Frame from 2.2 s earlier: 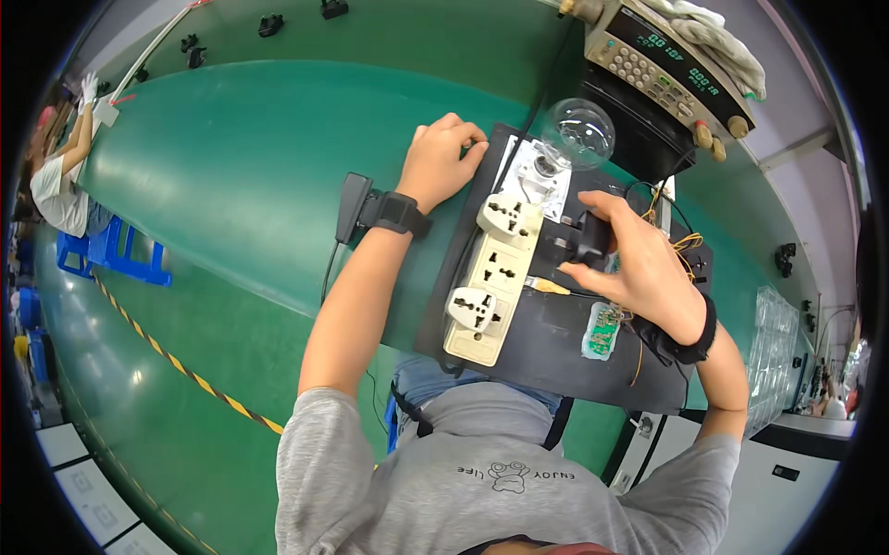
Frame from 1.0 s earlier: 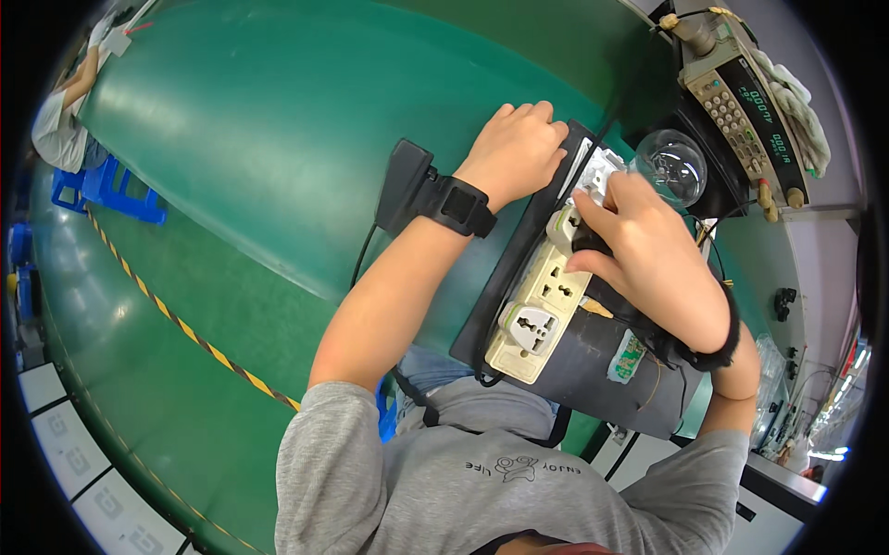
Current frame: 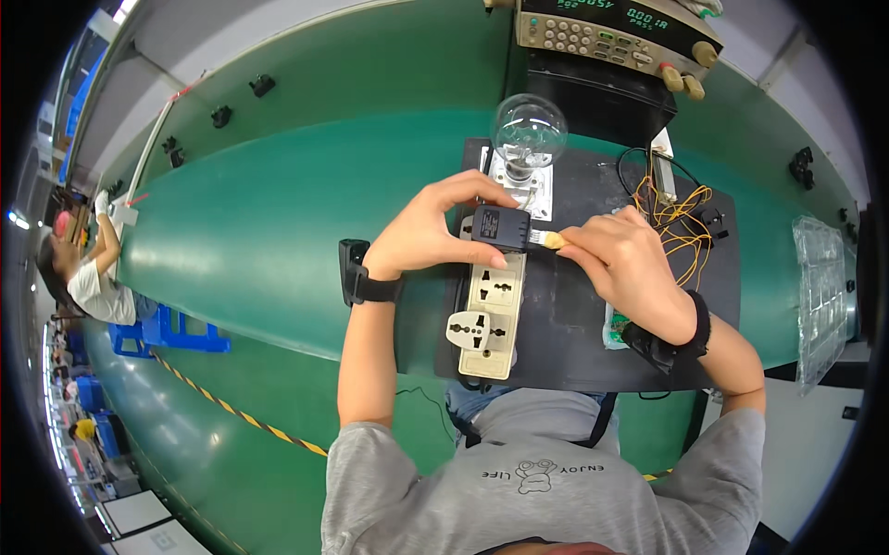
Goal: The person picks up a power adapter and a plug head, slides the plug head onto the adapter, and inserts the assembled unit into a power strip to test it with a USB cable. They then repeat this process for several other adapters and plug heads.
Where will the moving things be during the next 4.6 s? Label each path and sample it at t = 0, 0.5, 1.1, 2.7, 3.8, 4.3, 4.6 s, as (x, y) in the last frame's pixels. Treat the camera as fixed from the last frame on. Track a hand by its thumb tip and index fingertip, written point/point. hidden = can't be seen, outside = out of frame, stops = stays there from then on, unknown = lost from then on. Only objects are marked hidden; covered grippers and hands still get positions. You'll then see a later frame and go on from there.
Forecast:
black power adapter: (711, 223) (711, 223) (709, 222) (503, 312) (506, 332) (496, 326) (494, 331)
left hand: (501, 269)/(512, 207) (497, 266)/(505, 213) (460, 201)/(471, 172) (466, 154)/(469, 149) (487, 163)/(481, 160) stops
right hand: (571, 251)/(574, 238) (554, 259)/(555, 239) (701, 244)/(712, 203) (534, 342)/(499, 311) (535, 363)/(526, 347) (536, 351)/(515, 332) (534, 355)/(512, 344)

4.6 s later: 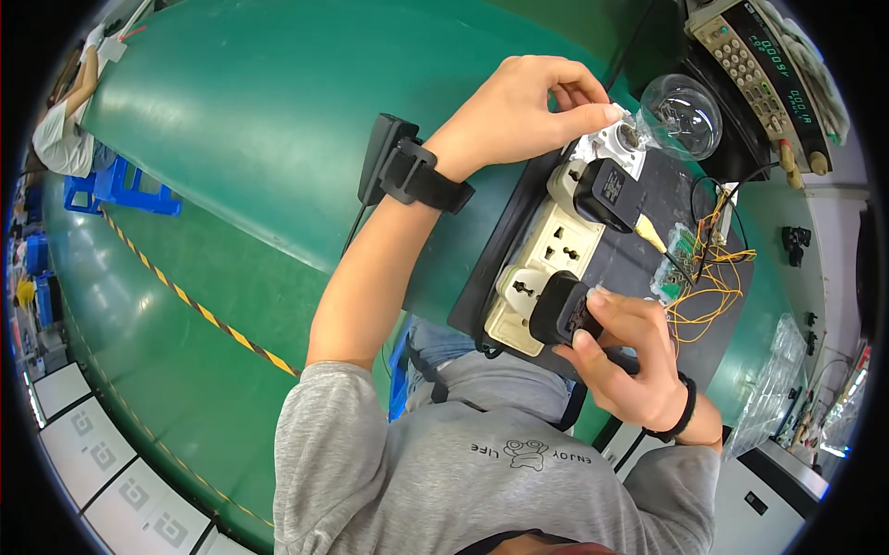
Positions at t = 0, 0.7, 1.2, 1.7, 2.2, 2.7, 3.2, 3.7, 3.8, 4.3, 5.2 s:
black power adapter: (608, 194) (608, 194) (597, 190) (583, 189) (577, 185) (522, 42) (512, 60) (434, 2) outside outside outside
USB cable with yellow plug: (650, 233) (650, 233) (645, 228) (641, 227) (649, 247) (597, 334) (590, 326) (607, 331) stops
bunch of black power adapters: (809, 236) (809, 236) (809, 236) (809, 236) (809, 236) (809, 236) (809, 236) (809, 236) (809, 236) (789, 215) (750, 296)
black power adapter: (816, 229) (816, 229) (816, 229) (816, 229) (816, 229) (816, 229) (816, 229) (816, 229) (816, 229) (816, 229) (792, 229)
left hand: (617, 122)/(602, 110) (601, 133)/(599, 117) (572, 238)/(607, 184) (571, 244)/(610, 183) (572, 228)/(606, 177) (555, 50)/(527, 39) (549, 81)/(517, 45) (487, 5)/outside outside outside outside
right hand: (573, 342)/(578, 332) (628, 293)/(643, 261) (632, 245)/(644, 224) (625, 245)/(640, 244) (635, 267)/(645, 254) (599, 342)/(611, 324) (588, 334)/(600, 317) (755, 209)/(779, 197) (753, 196)/(781, 190) (761, 220)/(769, 201) (770, 160)/(771, 164)

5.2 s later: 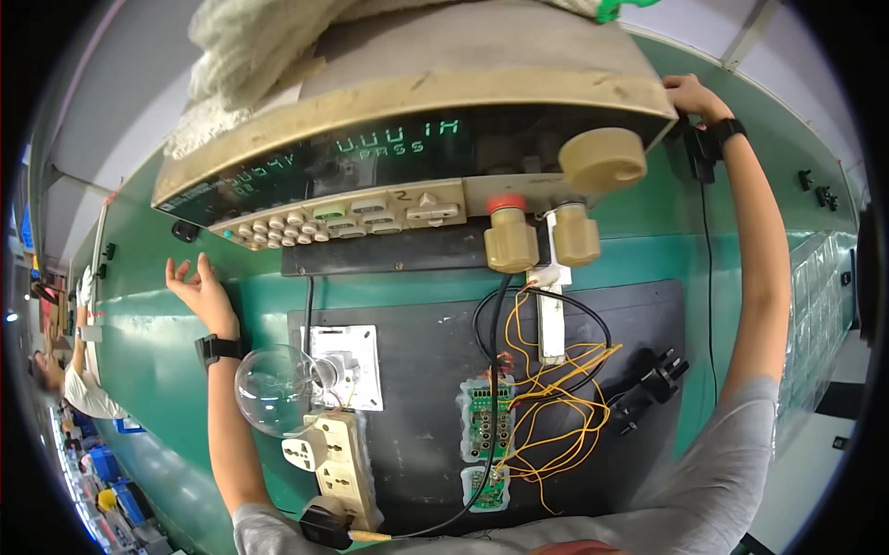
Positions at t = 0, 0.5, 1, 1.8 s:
black power adapter: (703, 213) (680, 232) (676, 351) (303, 507)
left hand: (201, 253)/(172, 258) (203, 251)/(176, 255) (222, 266)/(192, 267) (242, 303)/(203, 291)
right hand: (648, 93)/(660, 88) (672, 261)/(668, 219) (650, 349)/(680, 270) (369, 476)/(316, 432)

